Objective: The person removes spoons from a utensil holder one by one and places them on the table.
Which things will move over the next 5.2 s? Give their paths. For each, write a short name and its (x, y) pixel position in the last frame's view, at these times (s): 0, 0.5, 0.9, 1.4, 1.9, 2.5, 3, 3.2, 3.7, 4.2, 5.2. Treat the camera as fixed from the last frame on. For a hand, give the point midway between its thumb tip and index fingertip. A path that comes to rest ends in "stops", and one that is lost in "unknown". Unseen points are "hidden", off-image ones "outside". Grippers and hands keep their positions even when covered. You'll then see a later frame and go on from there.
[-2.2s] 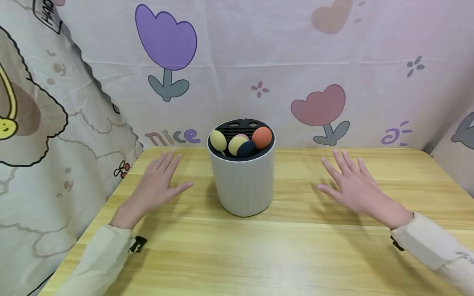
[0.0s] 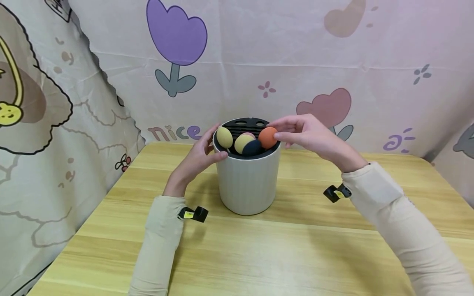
orange spoon: (267, 137) (265, 136) (265, 130) (269, 119) (275, 107) (280, 80) (296, 61) (301, 59) (296, 86) (297, 111) (297, 155)
right hand: (268, 131) (267, 136) (266, 129) (269, 118) (275, 100) (280, 75) (296, 57) (300, 56) (294, 84) (294, 111) (295, 155)

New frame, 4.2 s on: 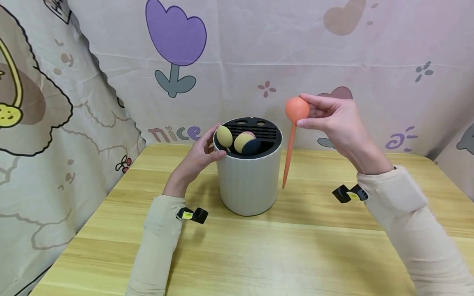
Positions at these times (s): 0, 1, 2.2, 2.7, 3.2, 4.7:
orange spoon: (297, 110) (299, 155) (292, 178) (292, 182) (287, 187) (285, 188)
right hand: (294, 109) (296, 154) (289, 179) (288, 183) (283, 187) (283, 186)

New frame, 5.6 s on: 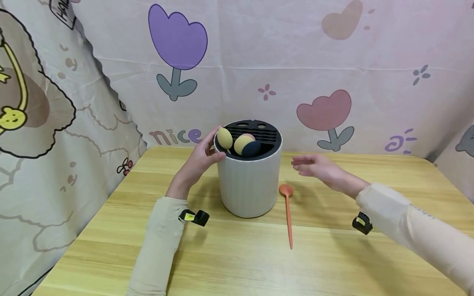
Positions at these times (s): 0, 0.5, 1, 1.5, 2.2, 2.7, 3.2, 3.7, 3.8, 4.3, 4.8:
dark blue spoon: (251, 149) (251, 149) (251, 149) (251, 149) (251, 149) (251, 149) (252, 148) (253, 137) (253, 135) (252, 119) (254, 102)
right hand: (291, 164) (295, 133) (276, 126) (253, 139) (245, 146) (247, 148) (253, 149) (253, 136) (253, 134) (251, 116) (252, 94)

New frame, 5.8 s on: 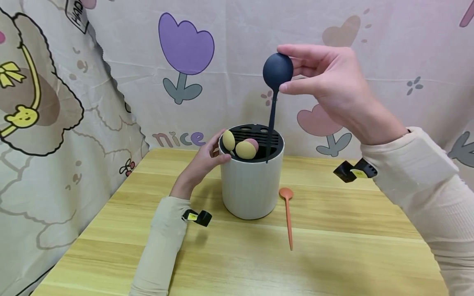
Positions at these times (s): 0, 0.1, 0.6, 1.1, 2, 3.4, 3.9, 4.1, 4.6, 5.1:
dark blue spoon: (278, 72) (278, 73) (271, 92) (268, 110) (271, 138) (298, 171) (300, 178) (301, 180) (306, 181) (304, 189)
right hand: (276, 67) (274, 71) (266, 90) (263, 109) (267, 137) (295, 173) (298, 180) (299, 181) (303, 183) (301, 189)

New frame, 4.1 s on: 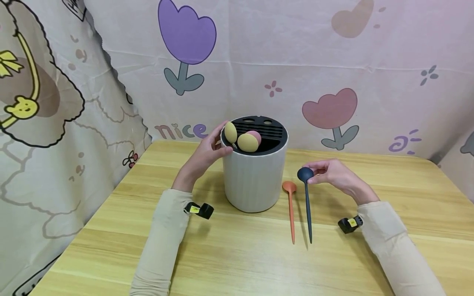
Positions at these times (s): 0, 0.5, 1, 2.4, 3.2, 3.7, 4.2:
dark blue spoon: (305, 174) (310, 176) (308, 184) (306, 190) stops
right hand: (303, 176) (307, 177) (305, 183) (301, 189) (302, 184) (302, 148) (293, 126)

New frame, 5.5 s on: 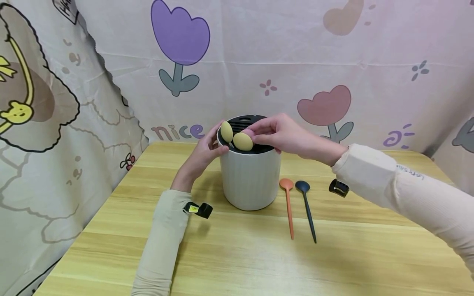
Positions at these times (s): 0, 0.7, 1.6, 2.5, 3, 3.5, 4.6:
pink spoon: (249, 134) (248, 132) (257, 115) (268, 79) (279, 61) (277, 81) (285, 134)
right hand: (243, 136) (245, 130) (254, 115) (266, 77) (278, 59) (275, 80) (282, 133)

